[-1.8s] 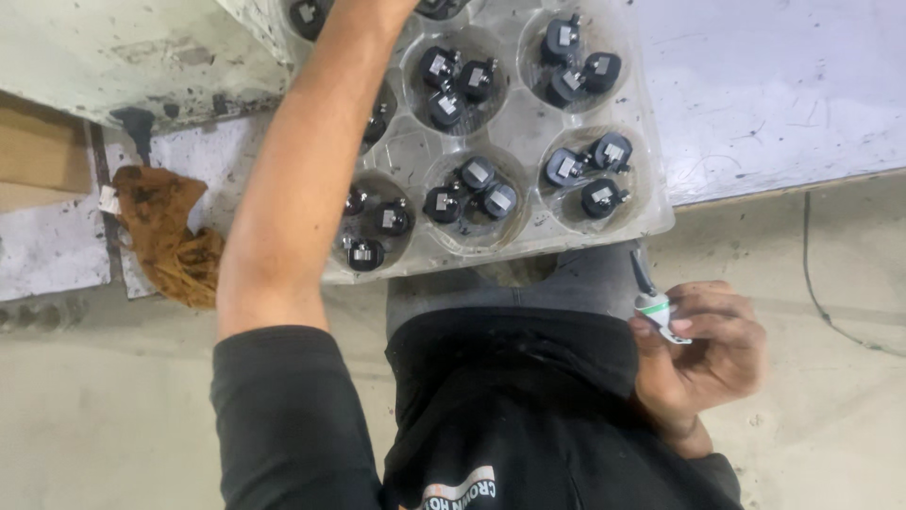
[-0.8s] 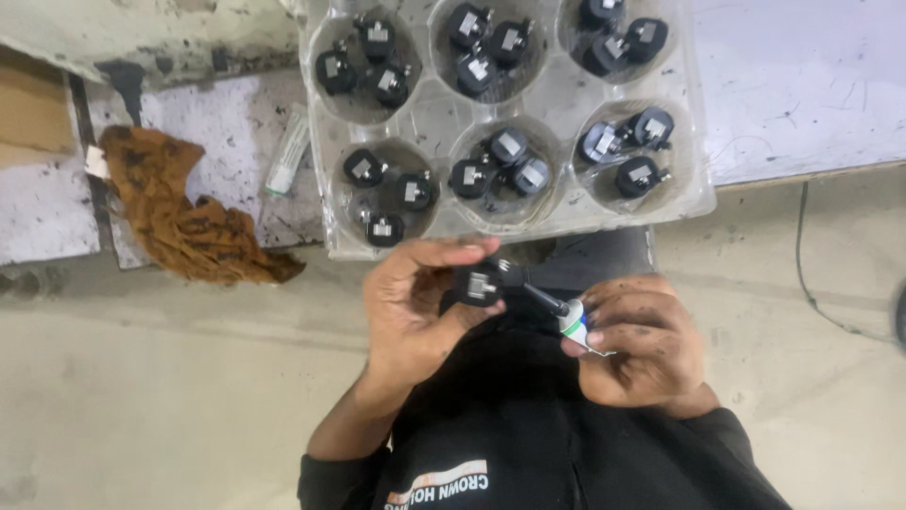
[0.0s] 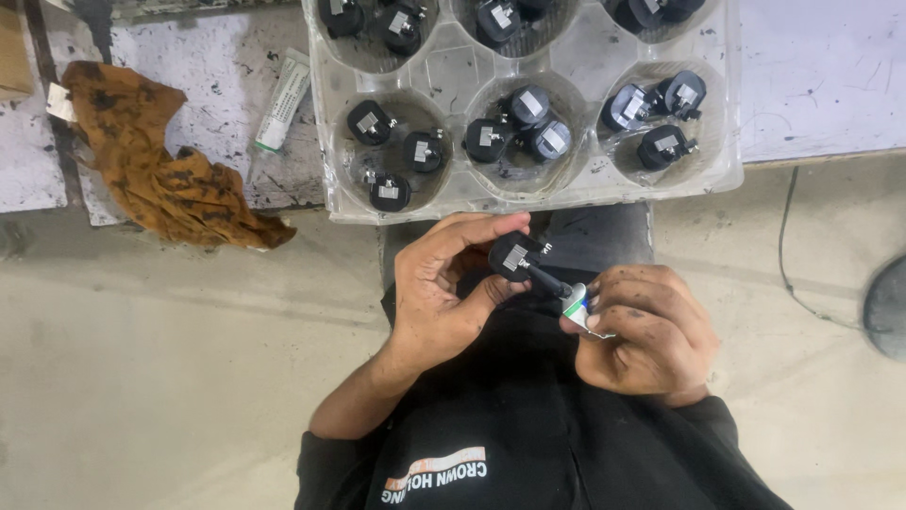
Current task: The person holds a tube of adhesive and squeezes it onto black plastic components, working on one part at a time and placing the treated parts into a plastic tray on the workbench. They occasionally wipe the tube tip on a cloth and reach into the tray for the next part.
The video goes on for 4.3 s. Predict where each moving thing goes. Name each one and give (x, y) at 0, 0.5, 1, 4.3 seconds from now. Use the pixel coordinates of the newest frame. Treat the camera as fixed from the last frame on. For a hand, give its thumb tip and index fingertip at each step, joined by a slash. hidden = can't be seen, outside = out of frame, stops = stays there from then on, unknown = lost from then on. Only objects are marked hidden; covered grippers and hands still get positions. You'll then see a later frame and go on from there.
white adhesive tube with black nozzle: (576, 303) (576, 309) (607, 310) (656, 268)
black plastic component with label: (514, 255) (513, 255) (537, 282) hidden
left hand: (520, 280)/(519, 221) (528, 281)/(522, 217) (526, 307)/(540, 252) unknown
right hand: (582, 301)/(604, 313) (584, 308)/(602, 321) (586, 316)/(633, 334) (637, 268)/(678, 289)

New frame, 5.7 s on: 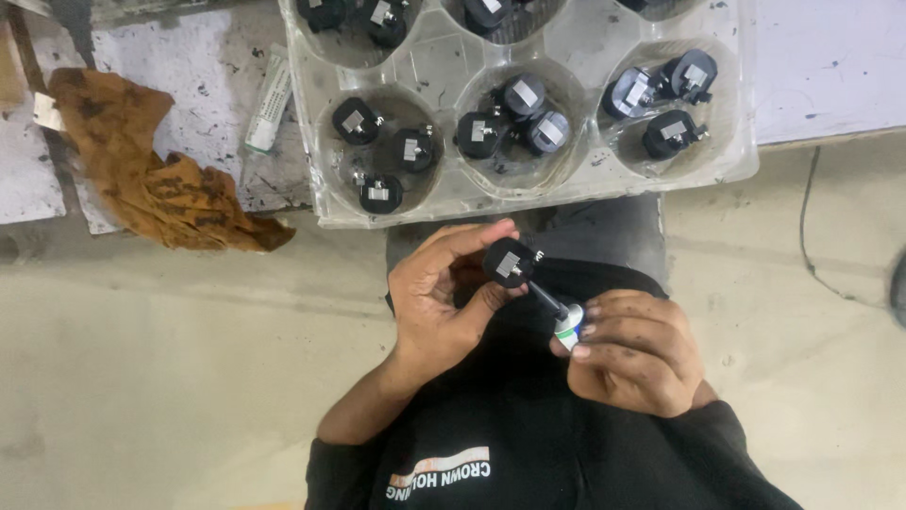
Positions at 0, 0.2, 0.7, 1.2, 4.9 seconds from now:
white adhesive tube with black nozzle: (569, 324) (568, 315) (571, 317) (573, 316) (659, 262)
left hand: (514, 281)/(507, 225) (511, 286)/(508, 232) (515, 291)/(514, 234) (520, 287)/(514, 229) outside
right hand: (561, 330)/(591, 345) (566, 321)/(592, 335) (574, 313)/(597, 334) (579, 309)/(595, 331) (644, 261)/(677, 281)

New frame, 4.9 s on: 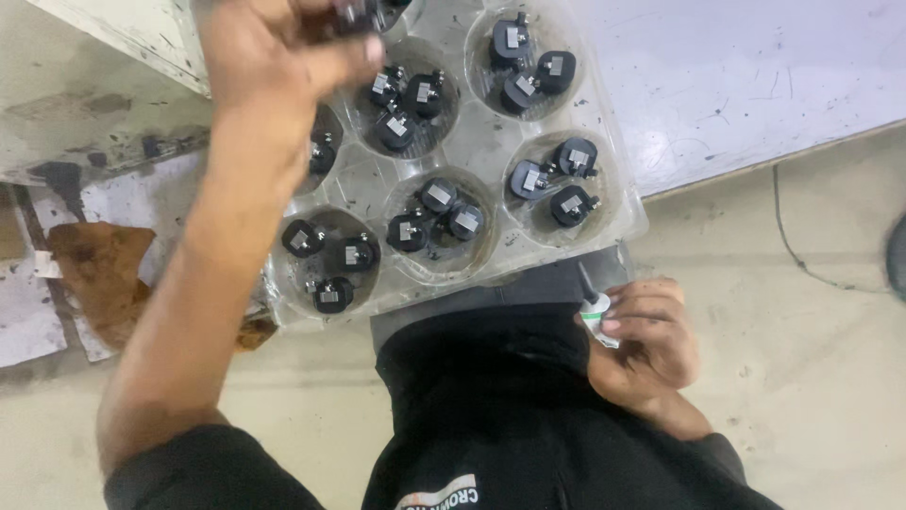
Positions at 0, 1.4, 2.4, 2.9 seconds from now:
white adhesive tube with black nozzle: (596, 310) (544, 368) (566, 380) (548, 370)
black plastic component with label: (354, 17) (482, 330) (489, 345) (495, 353)
left hand: (396, 71)/(377, 13) (486, 349)/(480, 298) (488, 367)/(486, 314) (484, 371)/(499, 324)
right hand: (585, 310)/(612, 326) (545, 360)/(565, 377) (545, 376)/(581, 391) (541, 375)/(571, 384)

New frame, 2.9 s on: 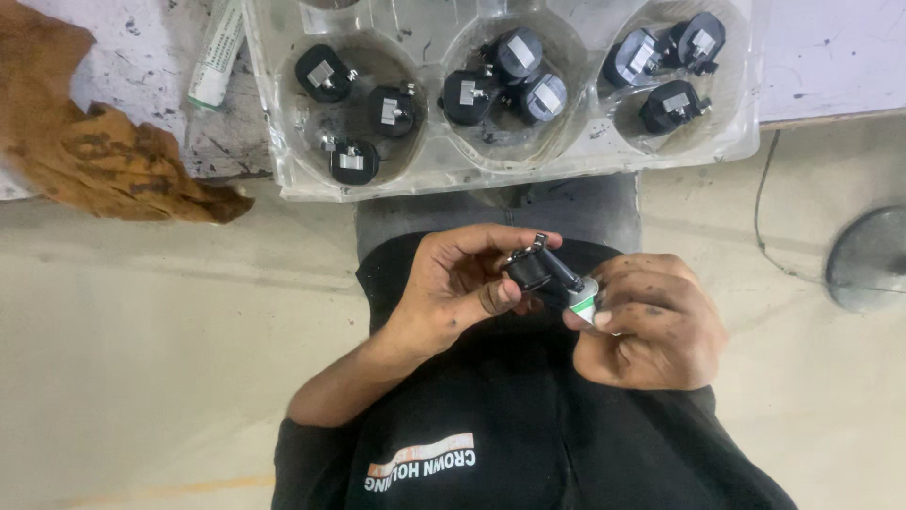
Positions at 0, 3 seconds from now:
white adhesive tube with black nozzle: (583, 297) (634, 238)
left hand: (514, 287)/(535, 238) outside
right hand: (568, 302)/(614, 315) (609, 240)/(652, 253)

